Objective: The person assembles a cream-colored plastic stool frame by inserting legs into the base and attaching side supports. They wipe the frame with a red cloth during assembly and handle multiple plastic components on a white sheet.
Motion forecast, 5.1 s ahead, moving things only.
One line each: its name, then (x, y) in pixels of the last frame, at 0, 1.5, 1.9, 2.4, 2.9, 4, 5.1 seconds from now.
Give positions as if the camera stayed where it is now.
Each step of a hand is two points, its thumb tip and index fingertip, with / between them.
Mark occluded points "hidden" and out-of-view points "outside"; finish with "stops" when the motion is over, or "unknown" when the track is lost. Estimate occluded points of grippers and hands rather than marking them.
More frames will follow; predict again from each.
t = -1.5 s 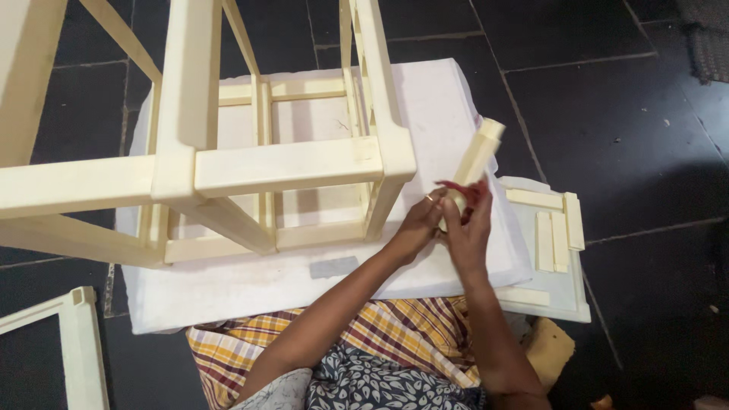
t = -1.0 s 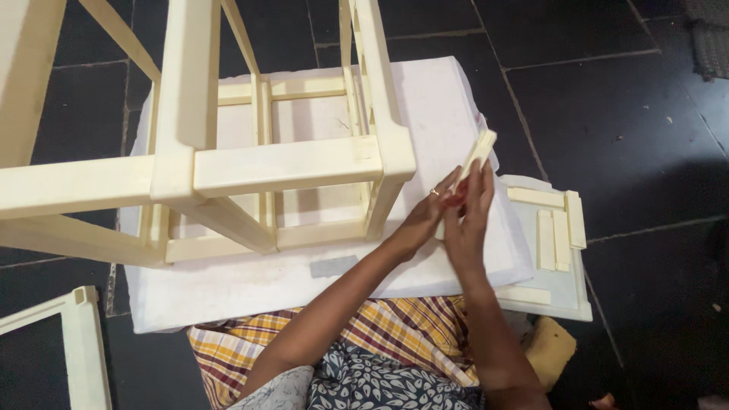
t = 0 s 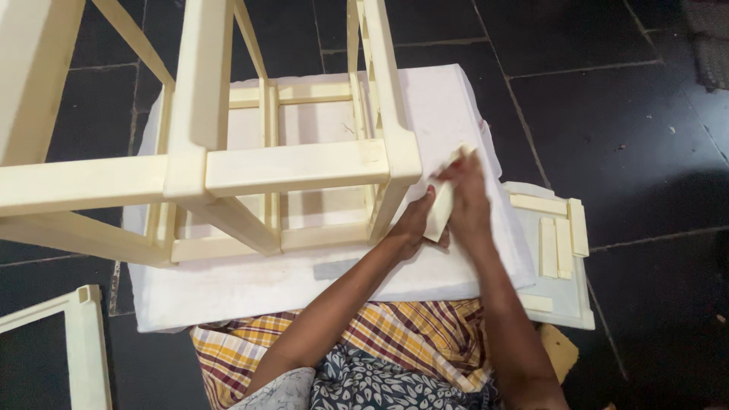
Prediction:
cream plastic stool frame: (233, 146) (233, 146) (233, 146) (233, 146) (222, 131) (237, 147) (222, 126)
cream plastic leg: (447, 197) (469, 186) (454, 185) (447, 186) (447, 185) (439, 182) (449, 8)
red cloth: (453, 170) (486, 190) (469, 195) (462, 195) (461, 193) (453, 190) (462, 30)
left hand: (430, 186)/(449, 202) (398, 263)/(401, 264) (334, 167)/(322, 152) (375, 65)/(326, 30) (353, 6)/outside (364, 27)/(363, 27) (389, 38)/(361, 9)
right hand: (455, 182)/(443, 166) (477, 187)/(468, 188) (460, 187)/(456, 185) (450, 192)/(448, 189) (449, 192)/(446, 192) (442, 189)/(439, 190) (465, 32)/(465, 9)

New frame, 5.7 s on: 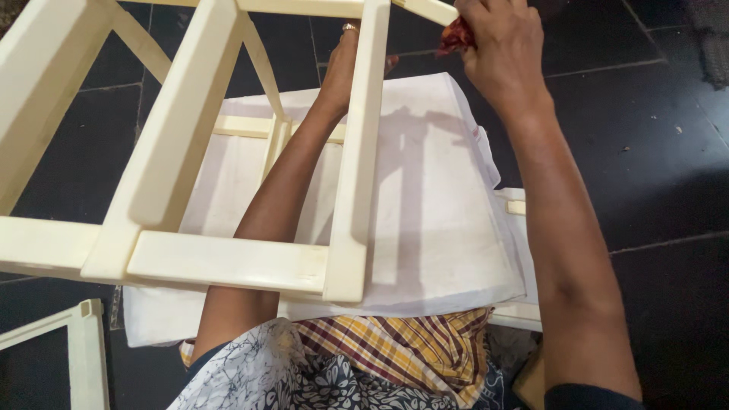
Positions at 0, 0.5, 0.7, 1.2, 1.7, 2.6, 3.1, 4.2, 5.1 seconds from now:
cream plastic stool frame: (208, 165) (211, 168) (212, 166) (212, 163) (212, 162) (212, 166) (211, 177) (186, 187) (189, 183)
cream plastic leg: (447, 14) (438, 3) (442, 5) (438, 4) (439, 5) (447, 26) (464, 108) (468, 273) (446, 279)
red cloth: (456, 36) (459, 16) (443, 41) (442, 47) (442, 46) (443, 15) (502, 101) (494, 237) (473, 237)
left hand: (389, 59)/(373, 37) (391, 52)/(372, 37) (389, 52)/(374, 39) (386, 51)/(378, 39) (387, 54)/(379, 42) (397, 59)/(387, 48) (376, 37)/(378, 36) (337, 257)/(348, 184) (352, 254)/(352, 181)
right hand: (467, 40)/(462, 12) (469, 13)/(460, 16) (456, 24)/(467, 15) (456, 24)/(462, 24) (455, 37)/(457, 20) (452, 25)/outside (498, 118)/(482, 85) (492, 242)/(460, 225) (468, 244)/(435, 227)

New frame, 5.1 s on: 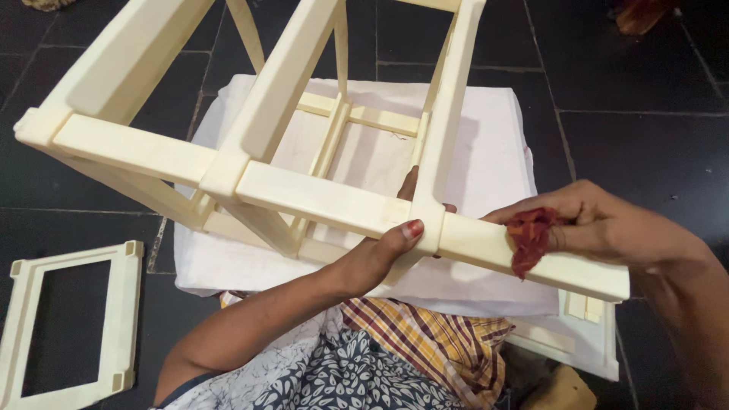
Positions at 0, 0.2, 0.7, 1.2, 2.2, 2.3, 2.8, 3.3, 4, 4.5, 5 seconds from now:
cream plastic leg: (530, 257) (528, 259) (535, 231) stops
red cloth: (530, 237) (527, 235) (563, 192) (548, 200) (606, 275) (573, 308) (560, 311) (563, 303) (637, 230) (525, 135) (497, 92)
cream plastic leg: (576, 304) (576, 304) (576, 304) (576, 304) (576, 304) (576, 304) (576, 304) (600, 281) (616, 153) (492, 134) (487, 114)
left hand: (420, 230)/(420, 166) (422, 227)/(419, 166) (415, 231)/(417, 163) (404, 230)/(415, 164) (388, 234)/(393, 199) (384, 203)/(393, 183) (418, 180)/(423, 163) (449, 148)/(452, 128) (485, 132)/(484, 116) (491, 106)/(503, 102) (493, 104)/(497, 82)
right hand: (526, 242)/(490, 223) (524, 239)/(495, 225) (551, 192)/(525, 198) (535, 202)/(522, 204) (597, 266)/(602, 270) (563, 296)/(575, 286) (558, 302)/(582, 311) (559, 295)/(578, 291) (619, 225)/(624, 214) (564, 123)/(565, 99) (506, 97)/(528, 53)

